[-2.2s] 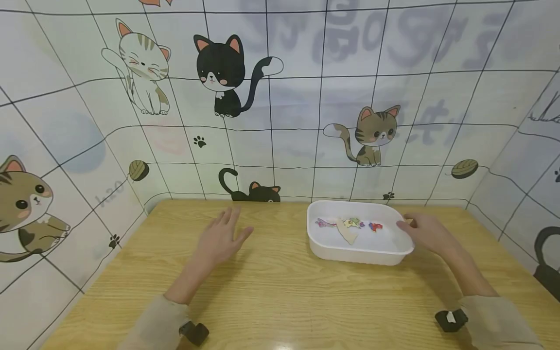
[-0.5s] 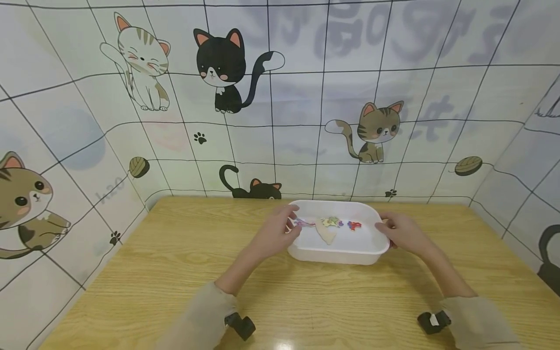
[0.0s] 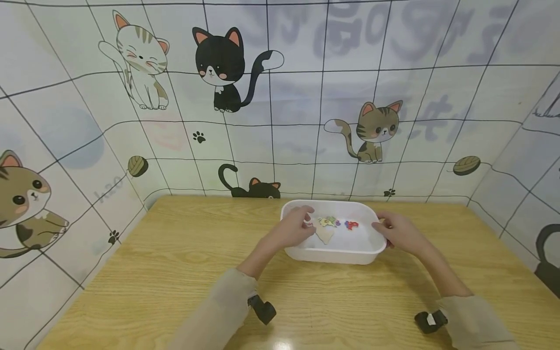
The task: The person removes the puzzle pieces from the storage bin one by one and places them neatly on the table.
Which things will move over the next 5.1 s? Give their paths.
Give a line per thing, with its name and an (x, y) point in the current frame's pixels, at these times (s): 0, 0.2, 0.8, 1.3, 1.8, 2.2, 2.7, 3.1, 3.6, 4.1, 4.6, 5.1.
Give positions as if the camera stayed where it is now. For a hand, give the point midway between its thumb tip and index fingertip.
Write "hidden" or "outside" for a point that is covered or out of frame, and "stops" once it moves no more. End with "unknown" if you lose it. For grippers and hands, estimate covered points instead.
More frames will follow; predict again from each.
yellow and blue fish puzzle piece: (325, 233) (325, 233) (325, 236) (327, 238) (336, 239) (337, 231) (336, 228) (335, 228) (325, 230) (321, 233) (320, 234) (325, 236)
left hand: (318, 220) (321, 220) (326, 222) (325, 232) (325, 234) (331, 227) (333, 223) (336, 221) (329, 213) (335, 229) (328, 236) (323, 240)

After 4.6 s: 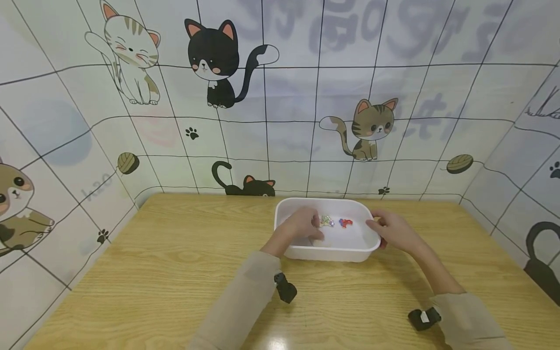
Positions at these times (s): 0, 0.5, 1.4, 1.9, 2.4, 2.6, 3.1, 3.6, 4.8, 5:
yellow and blue fish puzzle piece: (315, 232) (320, 234) (320, 209) (304, 194) (280, 188) (274, 186) (264, 191) (256, 206) (261, 216) (261, 216)
left hand: (323, 234) (318, 238) (318, 208) (303, 199) (283, 191) (275, 190) (260, 193) (252, 205) (255, 216) (255, 217)

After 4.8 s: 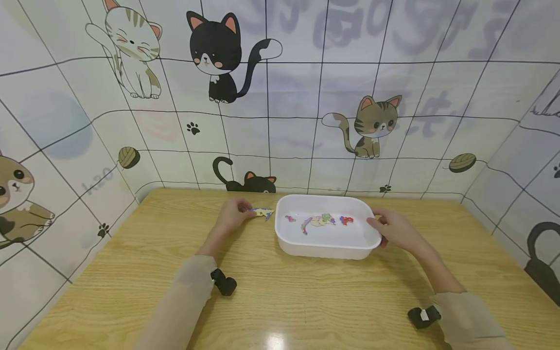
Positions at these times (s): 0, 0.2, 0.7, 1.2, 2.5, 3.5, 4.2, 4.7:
curved purple puzzle piece: (305, 224) (305, 224) (305, 224) (305, 224) (305, 224) (305, 224) (308, 228) (316, 219)
left hand: (256, 213) (256, 213) (253, 209) (255, 199) (310, 207) (311, 220) (315, 225) (320, 218)

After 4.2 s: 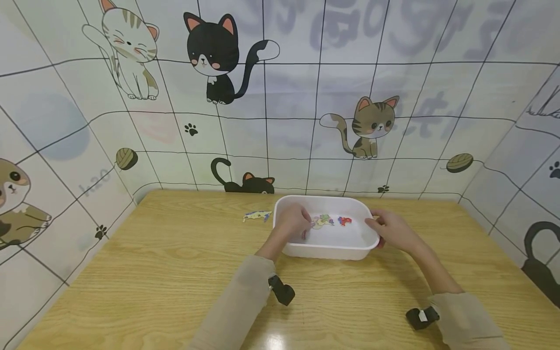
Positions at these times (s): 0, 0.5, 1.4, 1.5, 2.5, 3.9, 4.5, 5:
curved purple puzzle piece: (306, 228) (314, 219) (315, 202) (312, 201) (279, 196) (236, 210) stops
left hand: (313, 225) (318, 218) (317, 206) (314, 205) (277, 200) (233, 213) stops

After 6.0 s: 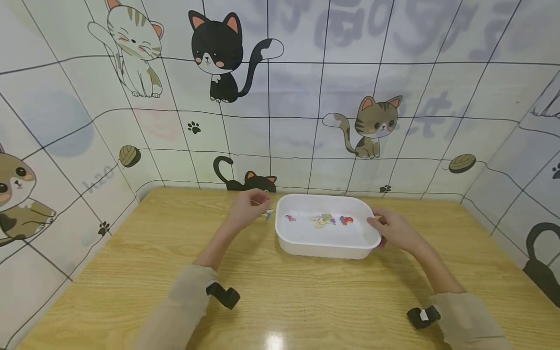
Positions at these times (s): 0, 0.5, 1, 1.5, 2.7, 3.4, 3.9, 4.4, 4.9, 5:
small pink puzzle piece: (291, 218) (291, 218) hidden hidden hidden (311, 223) (313, 224) (316, 220) (315, 207) (314, 206)
left hand: (273, 202) (296, 203) (309, 209) (310, 214) (310, 218) (310, 224) (311, 225) (314, 223) (316, 212) (316, 211)

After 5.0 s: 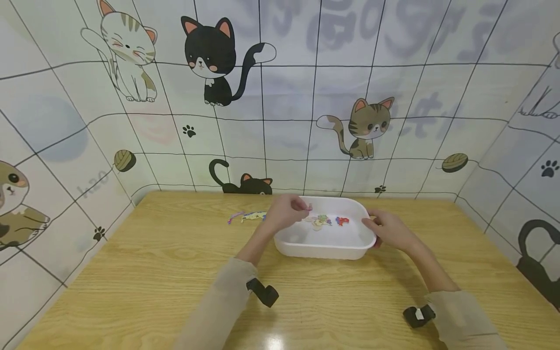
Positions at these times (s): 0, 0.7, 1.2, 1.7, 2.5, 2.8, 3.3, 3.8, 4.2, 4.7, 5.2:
small pink puzzle piece: (309, 207) (283, 198) (254, 195) (232, 207) (225, 214) stops
left hand: (311, 212) (286, 202) (256, 199) (233, 206) (226, 215) (226, 213) (246, 203) (283, 204) (304, 212) (317, 214) (323, 220)

